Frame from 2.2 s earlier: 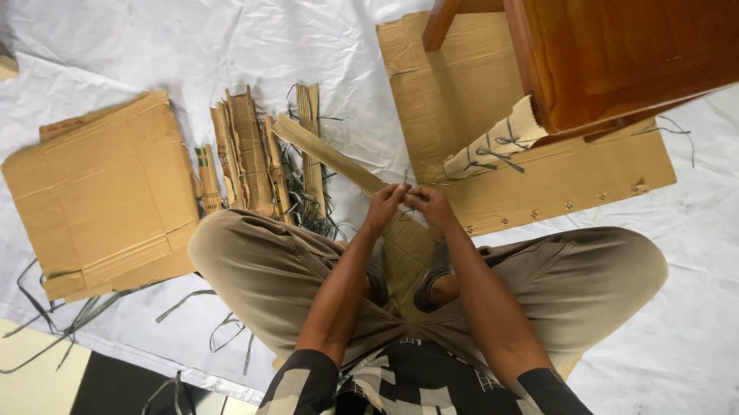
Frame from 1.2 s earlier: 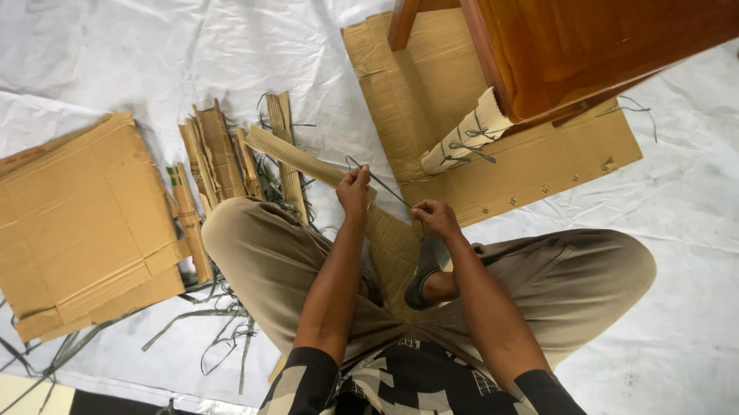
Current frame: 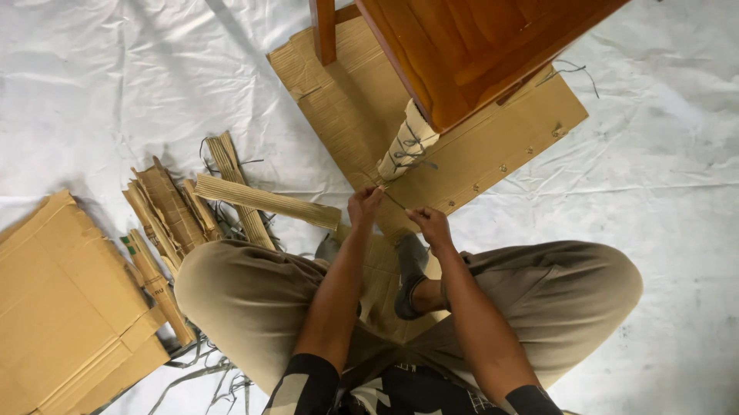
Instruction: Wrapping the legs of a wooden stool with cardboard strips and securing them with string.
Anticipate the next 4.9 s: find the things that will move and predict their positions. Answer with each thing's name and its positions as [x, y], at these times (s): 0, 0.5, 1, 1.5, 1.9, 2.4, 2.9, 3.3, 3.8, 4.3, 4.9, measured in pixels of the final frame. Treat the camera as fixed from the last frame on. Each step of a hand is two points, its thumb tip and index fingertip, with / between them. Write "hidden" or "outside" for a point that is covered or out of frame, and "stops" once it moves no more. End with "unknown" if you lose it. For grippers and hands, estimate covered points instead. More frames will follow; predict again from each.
dark string: [394, 199] [396, 193] [404, 198] [402, 198] [393, 190] [394, 183] [394, 189] stops
left hand: [383, 188]/[380, 190] [362, 171]/[359, 172] [387, 169]/[400, 154] [389, 172]/[395, 164] [375, 181]/[373, 179] [376, 183]/[376, 181] [376, 188]/[375, 189] [385, 188]/[385, 185] [393, 198]/[390, 197] stops
right hand: [407, 211]/[411, 214] [464, 205]/[460, 209] [448, 188]/[431, 185] [432, 196]/[428, 195] [420, 186]/[420, 188] [410, 188]/[410, 191] [412, 194]/[411, 197] [401, 198]/[400, 200] [407, 191]/[405, 192] [399, 195]/[400, 202] [389, 209]/[387, 210]

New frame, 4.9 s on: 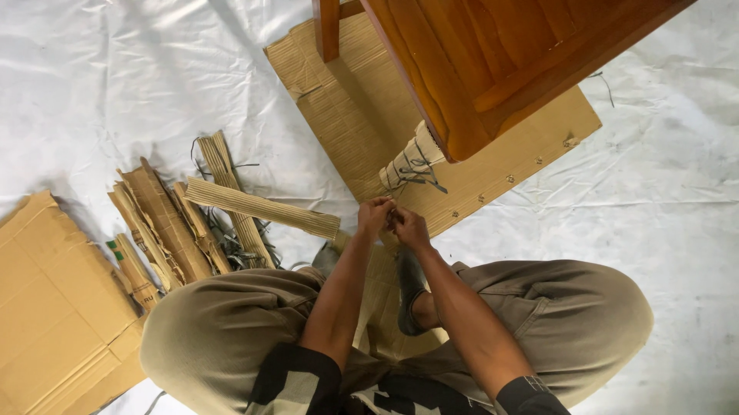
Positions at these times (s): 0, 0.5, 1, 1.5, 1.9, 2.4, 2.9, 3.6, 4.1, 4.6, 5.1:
left hand: [395, 202]/[393, 201] [393, 204]/[391, 201] [396, 214]/[396, 207] [382, 212]/[380, 212] [385, 190]/[389, 196] [376, 185]/[392, 195] [391, 205]/[394, 197] [391, 208]/[389, 203] [376, 188]/[376, 189] [377, 184]/[375, 183] [396, 210]/[397, 208]
right hand: [390, 219]/[388, 220] [392, 219]/[392, 213] [392, 201]/[399, 200] [398, 206]/[392, 197] [395, 204]/[396, 203] [392, 206]/[394, 209] [392, 208]/[394, 207] [395, 207]/[395, 204] [410, 203]/[410, 202] [409, 208]/[409, 210] [393, 223]/[392, 222]

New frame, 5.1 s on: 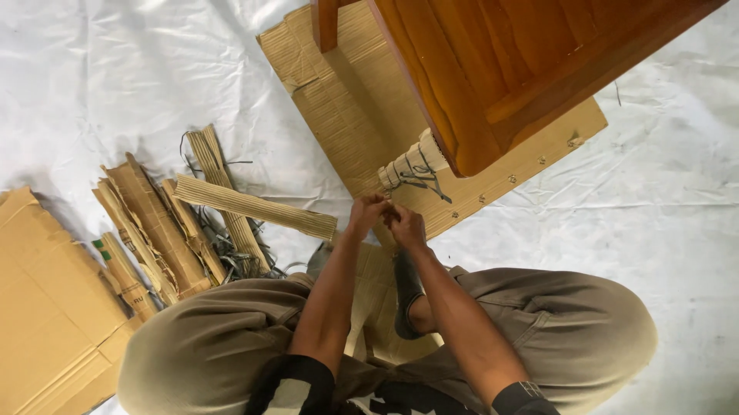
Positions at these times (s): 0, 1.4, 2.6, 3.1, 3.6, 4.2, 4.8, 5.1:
left hand: [390, 204]/[391, 203] [388, 204]/[387, 201] [391, 192]/[392, 195] [388, 193]/[384, 190] [389, 194]/[388, 193] [383, 187]/[381, 187] stops
right hand: [387, 218]/[386, 218] [398, 197]/[392, 191] [395, 196]/[398, 195] [394, 198]/[390, 195] [393, 199]/[392, 196] [397, 200]/[403, 196] [393, 207]/[396, 205] [394, 210]/[394, 212]

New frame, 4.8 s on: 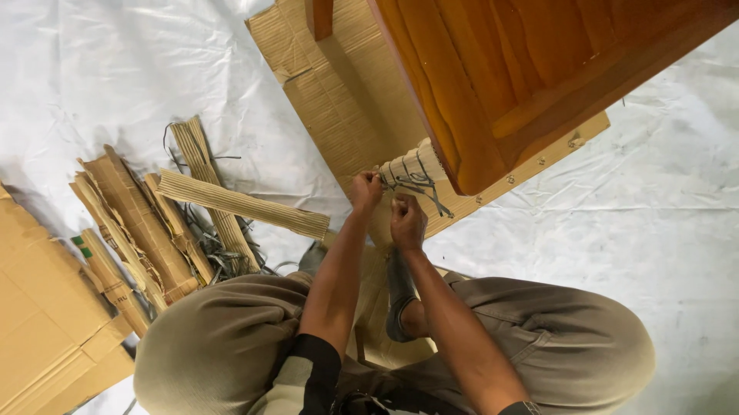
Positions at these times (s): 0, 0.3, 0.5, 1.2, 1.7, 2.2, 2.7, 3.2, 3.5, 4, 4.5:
wooden stool: [520, 73] [520, 73] [520, 73] [520, 73] [520, 73] [548, 45] [546, 42] [583, 38] [582, 27] [586, 25] [565, 17]
dark string: [388, 189] [388, 190] [389, 190] [397, 189] [410, 223] [410, 223] [410, 223] [453, 214] [470, 211] [481, 218] [484, 213]
flat cardboard sheet: [406, 115] [406, 115] [406, 115] [406, 115] [406, 115] [406, 115] [406, 115] [448, 116] [459, 113] [460, 119] [451, 122]
left hand: [379, 176]/[378, 176] [378, 178]/[378, 177] [380, 179]/[379, 176] [394, 194]/[394, 180] [400, 148]/[396, 133] [448, 88]/[422, 59] [459, 89]/[442, 67] [537, 113]/[504, 105] [539, 90]/[509, 85] [504, 34]/[445, 23] [497, 1]/[472, 6]
right hand: [394, 200]/[397, 198] [395, 204]/[395, 206] [398, 207]/[397, 208] [438, 193]/[438, 189] [555, 172]/[551, 163] [562, 146]/[585, 117] [574, 141]/[589, 105] [644, 120]/[670, 99] [677, 121]/[687, 106] [643, 178]/[669, 153] [637, 176]/[662, 147]

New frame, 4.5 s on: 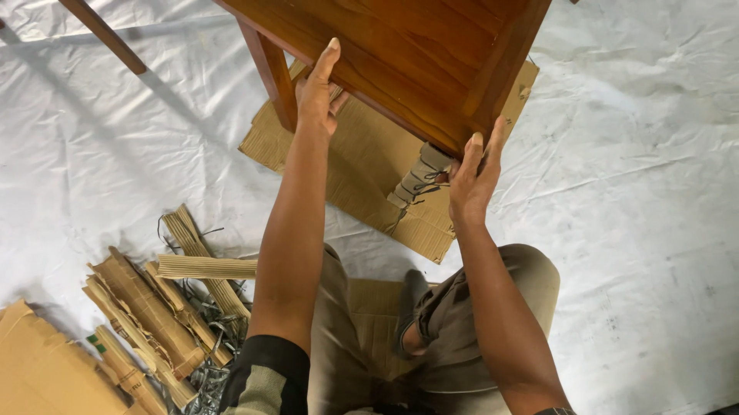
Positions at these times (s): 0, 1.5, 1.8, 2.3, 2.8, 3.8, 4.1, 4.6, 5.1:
wooden stool: [404, 48] [397, 68] [390, 81] [394, 85] [405, 92] [436, 101] stops
dark string: [401, 206] [446, 209] [452, 212] [447, 210] [454, 211] [479, 187] [486, 180] [487, 170] [488, 161]
flat cardboard sheet: [387, 150] [389, 165] [390, 181] [383, 180] [385, 184] [395, 181] [396, 185] [391, 176] [390, 170]
left hand: [338, 49]/[339, 57] [348, 96]/[349, 92] [357, 139]/[353, 127] [283, 154]/[262, 169] [265, 142]/[269, 141] [344, 163]/[353, 177] [349, 157]/[350, 160] [399, 154]/[402, 159] [418, 178]/[420, 184]
right hand: [477, 140]/[498, 118] [553, 124]/[557, 102] [561, 116]/[550, 99] [546, 124]/[556, 122] [490, 140]/[530, 136] [482, 139]/[511, 129] [435, 156]/[487, 141] [479, 131]/[524, 108] [496, 144]/[529, 119]

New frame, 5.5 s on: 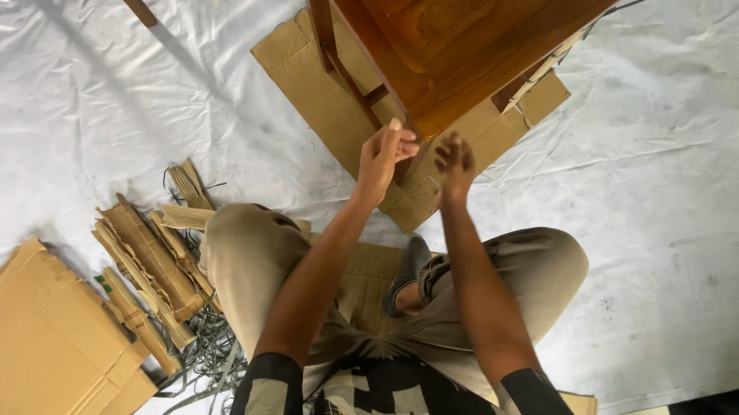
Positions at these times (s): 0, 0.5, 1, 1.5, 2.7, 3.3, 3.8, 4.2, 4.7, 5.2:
folded brown cardboard strip: [151, 258] [151, 258] [151, 258] [151, 258] [151, 258] [2, 351] [62, 351] [245, 251] [306, 238] [421, 230]
left hand: [399, 122]/[414, 140] [333, 198]/[331, 201] [274, 256]/[273, 257] [241, 288]/[242, 289] [190, 301]/[192, 303] [178, 298]/[175, 298] [219, 299]/[214, 298] [299, 278]/[298, 279] [314, 236]/[313, 227] [417, 227]/[410, 193]
right hand: [460, 138]/[455, 135] [352, 201]/[352, 203] [282, 247]/[285, 241] [276, 278]/[279, 271] [287, 280]/[289, 274] [287, 281]/[288, 274] [269, 271]/[273, 266] [292, 229]/[298, 225] [349, 247]/[348, 222] [411, 236]/[418, 206]

